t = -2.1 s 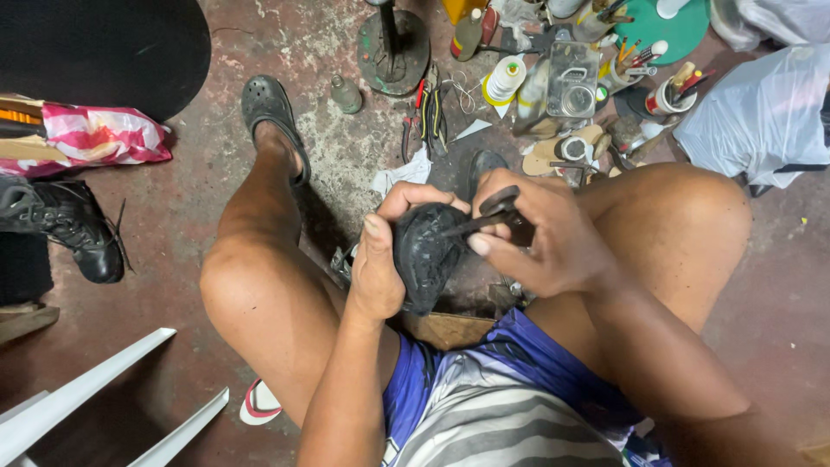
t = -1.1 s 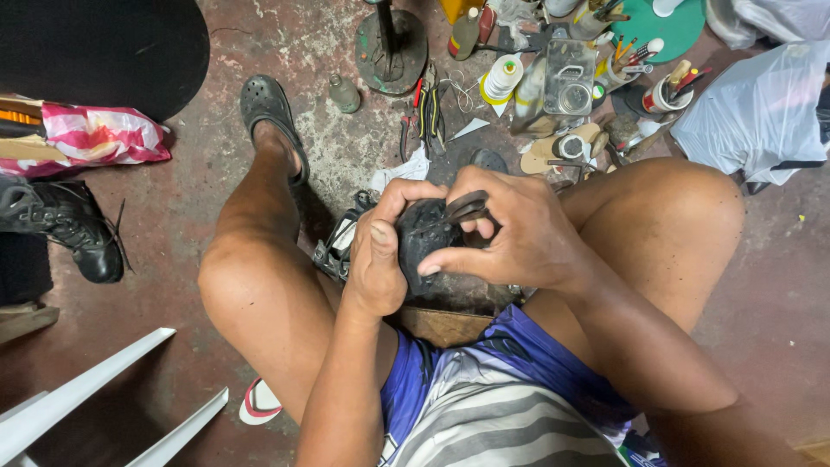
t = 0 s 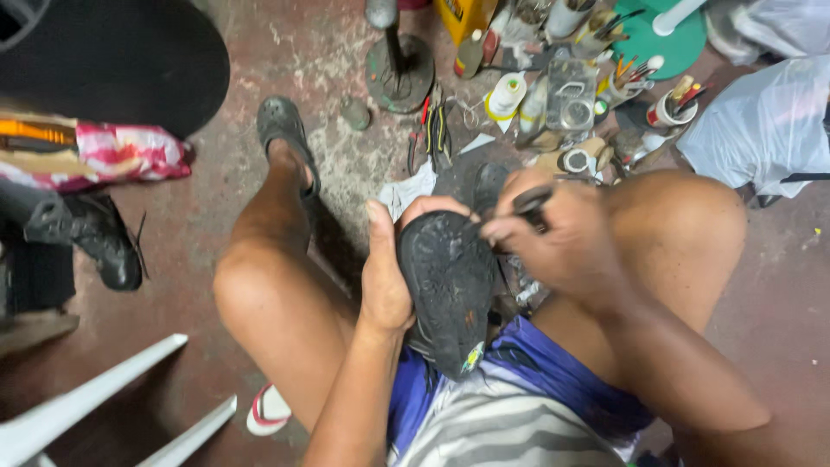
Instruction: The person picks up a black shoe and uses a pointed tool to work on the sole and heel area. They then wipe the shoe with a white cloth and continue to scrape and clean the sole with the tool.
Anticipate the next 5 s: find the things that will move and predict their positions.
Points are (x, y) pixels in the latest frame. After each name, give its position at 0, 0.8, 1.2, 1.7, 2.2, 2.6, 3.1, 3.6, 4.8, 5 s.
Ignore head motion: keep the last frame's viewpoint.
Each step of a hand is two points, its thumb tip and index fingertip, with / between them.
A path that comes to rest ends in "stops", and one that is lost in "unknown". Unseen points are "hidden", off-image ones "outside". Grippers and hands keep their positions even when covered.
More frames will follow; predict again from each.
black lace-up boot: (449, 288) (453, 319) (454, 304) (453, 298) (449, 301) (447, 303) (445, 307) (450, 297) stops
dark metal scissors: (521, 209) (487, 263) (487, 254) (489, 237) (488, 253) (480, 252) (477, 252) (506, 237) (486, 266) (484, 270)
left hand: (368, 200)/(464, 212) (404, 223)/(477, 243) (414, 215)/(479, 241) (410, 208)/(474, 231) (407, 201)/(472, 227) (407, 205)/(470, 231) (414, 209)/(474, 242) (411, 208)/(475, 236) (405, 219)/(465, 234) (407, 215)/(473, 240)
right hand: (473, 235)/(502, 222) (465, 276)/(482, 260) (466, 264)/(485, 258) (466, 250)/(485, 245) (468, 256)/(486, 253) (450, 278)/(476, 248) (450, 282)/(488, 255) (473, 258)/(500, 246) (450, 303)/(481, 252) (450, 306)/(489, 263)

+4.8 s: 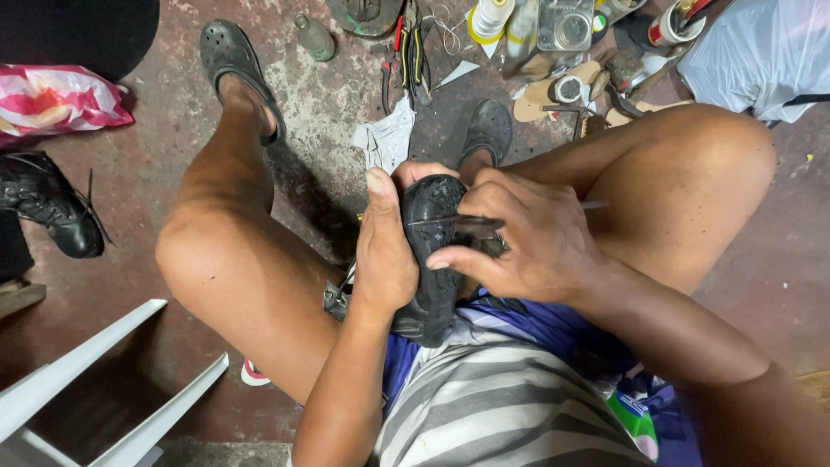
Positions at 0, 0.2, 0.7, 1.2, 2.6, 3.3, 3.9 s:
black lace-up boot: (433, 253) (434, 260) (435, 253) (439, 258) (439, 255) (442, 261) (420, 231)
dark metal scissors: (475, 226) (473, 229) (488, 208) (479, 218) (503, 218) (486, 232) (476, 216)
left hand: (369, 177)/(450, 187) (372, 172)/(459, 194) (366, 185)/(452, 188) (374, 194)/(463, 196) (366, 208)/(457, 190) (378, 194)/(467, 201) (334, 246)/(427, 170)
right hand: (434, 271)/(467, 210) (435, 273)/(478, 221) (444, 270)/(480, 208) (439, 274)/(484, 217) (475, 228)/(494, 207) (450, 274)/(499, 221) (424, 272)/(468, 214)

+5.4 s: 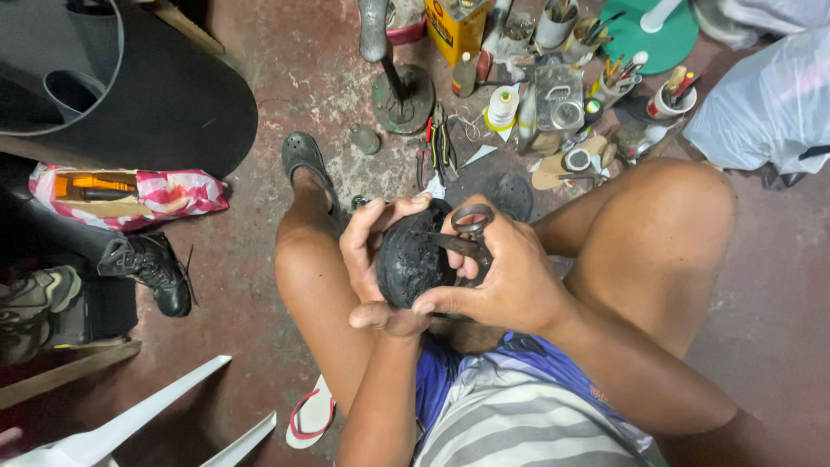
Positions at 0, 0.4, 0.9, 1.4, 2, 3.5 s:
black lace-up boot: (412, 257) (414, 271) (419, 280) (413, 292) (417, 292) (429, 288)
dark metal scissors: (467, 239) (463, 243) (462, 245) (487, 272) (475, 301) (486, 269)
left hand: (360, 331)/(376, 205) (348, 300)/(422, 232) (348, 301)/(423, 238) (435, 400)/(379, 249) (457, 387)/(386, 244) (484, 360)/(426, 231)
right hand: (419, 310)/(452, 241) (419, 302)/(457, 253) (420, 282)/(459, 254) (455, 352)/(477, 284) (437, 347)/(473, 304) (446, 318)/(480, 274)

